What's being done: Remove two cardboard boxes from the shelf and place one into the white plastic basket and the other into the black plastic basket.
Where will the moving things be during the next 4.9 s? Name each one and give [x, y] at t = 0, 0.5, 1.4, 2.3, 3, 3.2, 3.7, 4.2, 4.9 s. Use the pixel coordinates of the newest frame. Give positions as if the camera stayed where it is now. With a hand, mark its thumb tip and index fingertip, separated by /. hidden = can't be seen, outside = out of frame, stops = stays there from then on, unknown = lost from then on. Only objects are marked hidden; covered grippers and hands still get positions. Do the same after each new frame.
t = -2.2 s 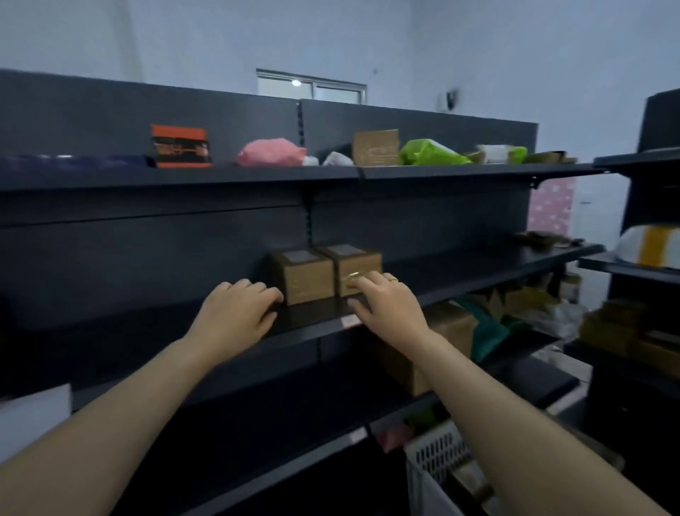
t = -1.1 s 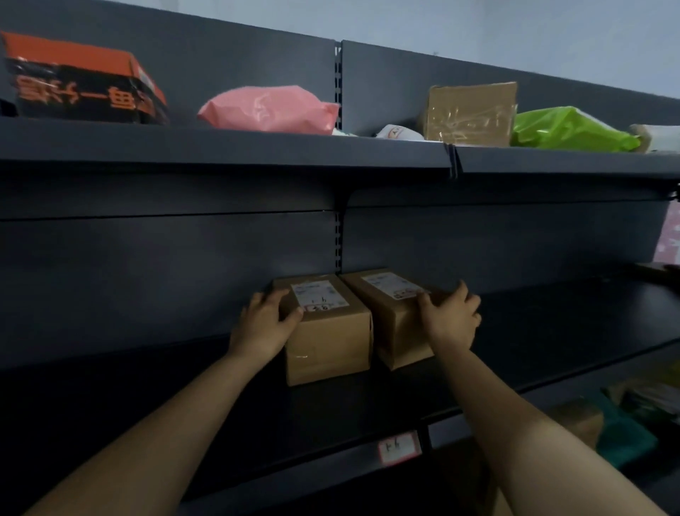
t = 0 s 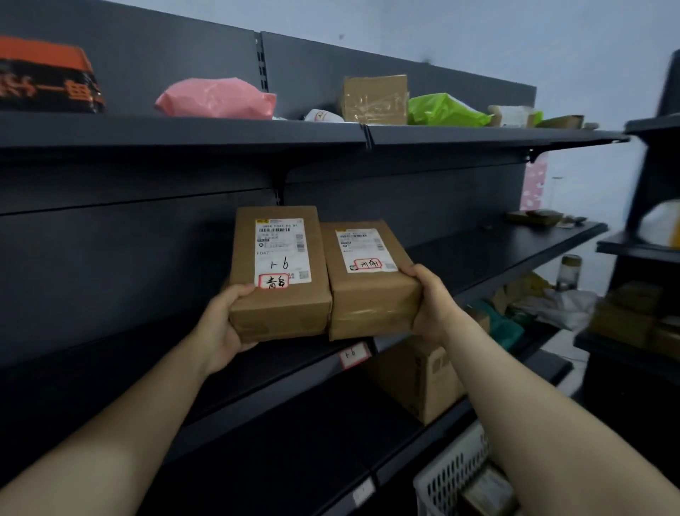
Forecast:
brown cardboard box with white label marked 1-6: [279, 272] [479, 340] [519, 403] [520, 439] [536, 456] [574, 458] outside outside outside
brown taped cardboard box with white label: [369, 278] [613, 380] [571, 509] outside outside stops
left hand: [256, 286]/[261, 279] [451, 341]/[452, 344] [501, 398]/[499, 398] [499, 431]/[497, 425] [516, 442]/[514, 439] [551, 448]/[550, 443] outside outside outside
right hand: [400, 266]/[391, 275] outside/[649, 389] [585, 483]/[580, 480] outside [569, 478]/[553, 484] [619, 473]/[588, 482] outside unknown

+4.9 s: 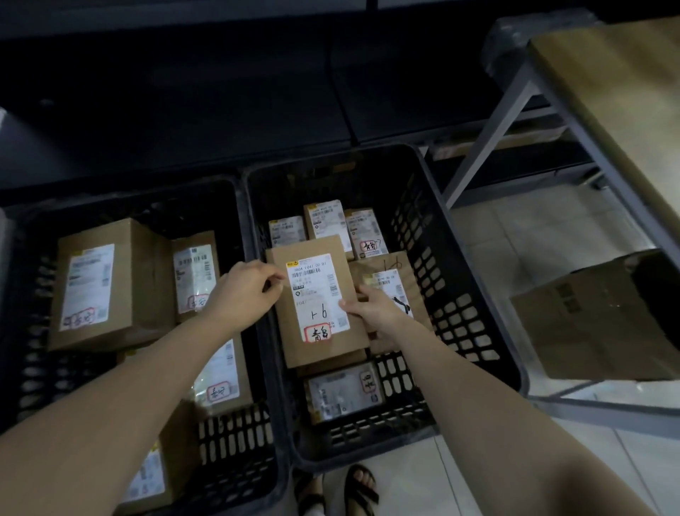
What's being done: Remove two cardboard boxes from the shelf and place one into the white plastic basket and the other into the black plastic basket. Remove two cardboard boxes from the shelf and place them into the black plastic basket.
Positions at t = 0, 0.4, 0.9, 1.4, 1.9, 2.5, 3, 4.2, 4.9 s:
left hand: [278, 281]/[284, 275] [283, 281]/[289, 273] [145, 336]/[141, 307] unknown
right hand: [337, 304]/[350, 292] [346, 294]/[359, 281] [299, 287]/[294, 240] unknown

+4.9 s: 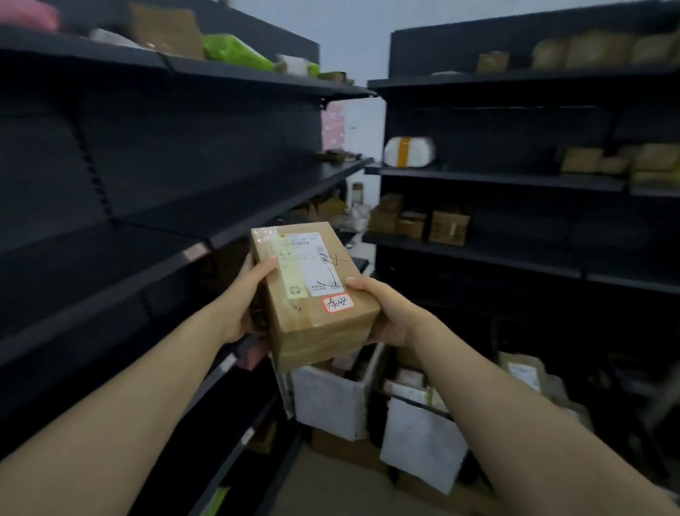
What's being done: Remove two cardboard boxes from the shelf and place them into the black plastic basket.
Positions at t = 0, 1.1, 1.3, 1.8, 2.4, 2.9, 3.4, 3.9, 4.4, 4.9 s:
brown cardboard box with white label marked 1-6: [524, 375] [524, 375] [524, 375] [524, 375] [532, 387] [529, 399] stops
cardboard box with scribbled yellow-and-white label: [313, 293] [582, 342] [589, 352] [594, 394] [577, 371] [562, 353] [539, 354] [531, 351] stops
left hand: [277, 258]/[273, 251] [547, 338]/[541, 331] [552, 352]/[546, 345] [556, 386]/[548, 373] [550, 374]/[541, 356] [537, 343]/[530, 327] [540, 357]/[526, 350] [541, 380]/[536, 350] [541, 384]/[545, 355] [534, 391]/[542, 367]
right hand: [345, 282]/[338, 294] [599, 338]/[603, 343] [605, 351]/[613, 358] [609, 393]/[621, 398] [593, 376]/[600, 376] [574, 348]/[562, 345] [566, 350]/[562, 363] [558, 350]/[561, 354] [559, 375]/[564, 385] [537, 380]/[543, 392]

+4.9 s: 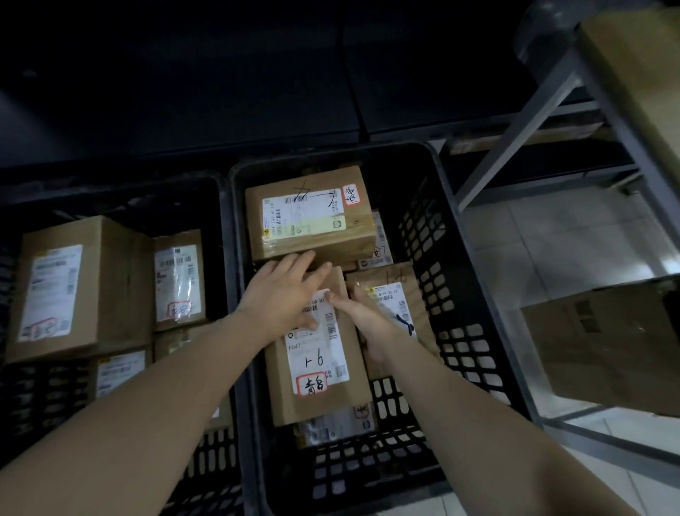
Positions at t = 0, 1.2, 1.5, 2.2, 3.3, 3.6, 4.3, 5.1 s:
brown cardboard box with white label marked 1-6: [313, 349] [310, 331] [310, 333] [308, 324] [306, 331] stops
small cardboard box with shiny taped label: [336, 426] [336, 426] [336, 426] [337, 418] [426, 397] [438, 290] [395, 208] [373, 227]
left hand: [320, 321]/[328, 256] [330, 310]/[324, 272] [332, 312]/[327, 272] [331, 330]/[341, 306] [347, 351]/[355, 319] [358, 309]/[369, 271] [368, 237]/[381, 211] [348, 255]/[367, 222]
right hand: [322, 295]/[341, 286] [317, 278]/[322, 278] [325, 278]/[331, 275] [351, 399]/[356, 388] [402, 368]/[445, 341] [442, 287]/[481, 278] [391, 239]/[414, 226] [379, 245]/[385, 228]

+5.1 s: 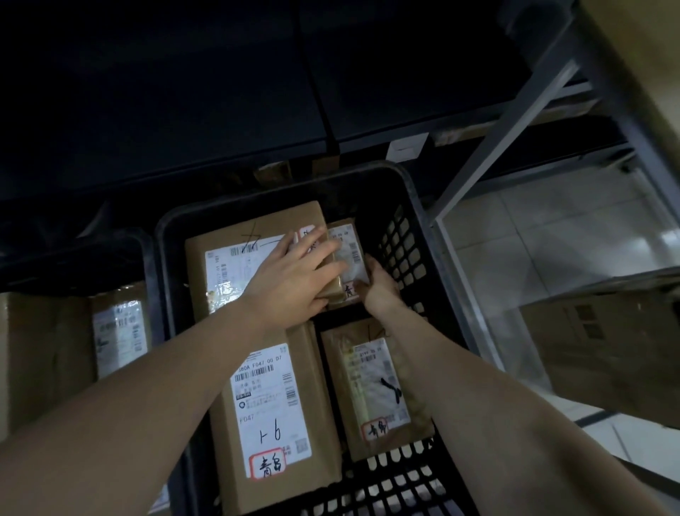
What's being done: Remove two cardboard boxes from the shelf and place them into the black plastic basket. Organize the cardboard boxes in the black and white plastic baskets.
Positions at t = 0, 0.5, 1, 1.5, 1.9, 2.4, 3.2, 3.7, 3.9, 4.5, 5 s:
small cardboard box with shiny taped label: [344, 263] [357, 282] stops
small cardboard box with large yellow-cornered label: hidden hidden hidden hidden outside outside outside outside outside [69, 492] [42, 507]
left hand: [314, 307]/[334, 265] [335, 340]/[360, 295] [331, 392]/[335, 335] [300, 387]/[312, 331] [226, 395]/[241, 353] outside/[2, 425] outside outside outside outside/[2, 498] outside
right hand: [355, 280]/[361, 256] [391, 353]/[413, 328] [378, 394]/[418, 379] [359, 375]/[377, 345] [289, 371]/[299, 332] [81, 401]/[82, 360] [70, 424]/[88, 389] outside/[70, 515] outside/[81, 512] outside/[88, 506] outside/[59, 511]

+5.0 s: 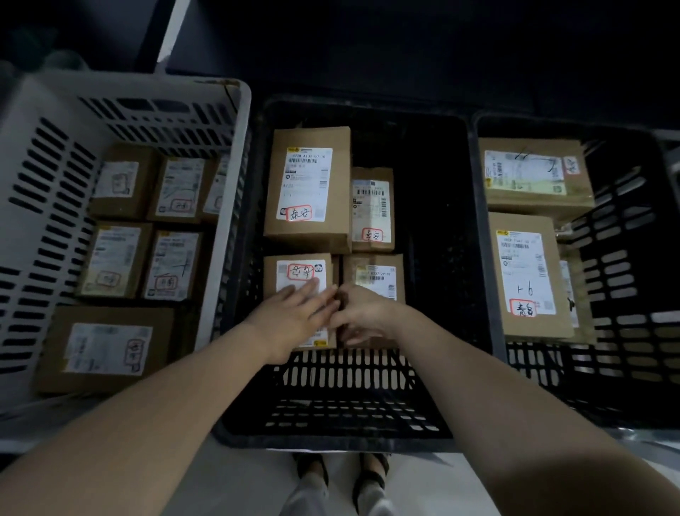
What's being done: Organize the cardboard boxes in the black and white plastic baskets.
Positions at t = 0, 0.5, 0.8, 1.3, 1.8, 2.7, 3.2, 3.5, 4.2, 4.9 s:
brown taped cardboard box with white label: [106, 349] [106, 349] [106, 349] [106, 349] [106, 349] [106, 349] [96, 349] [101, 352] [33, 305] [97, 209]
small cardboard box with large yellow-cornered label: [301, 301] [304, 300] [298, 289] [299, 280] stops
left hand: [291, 337]/[337, 291] [307, 286]/[308, 245] [308, 310]/[304, 250] [288, 247]/[297, 220] [186, 200]/[187, 175] [98, 317]/[104, 287] [100, 321]/[68, 291] [102, 329]/[61, 305] [60, 240]/[23, 207] [122, 218]/[65, 189]
right hand: [324, 326]/[328, 302] [325, 304]/[328, 293] [323, 283]/[327, 262] [345, 238]/[354, 223] [255, 178]/[255, 152] [168, 318]/[186, 314] [155, 317]/[175, 318] [167, 321]/[182, 320] [104, 283]/[153, 297] [134, 208]/[168, 200]

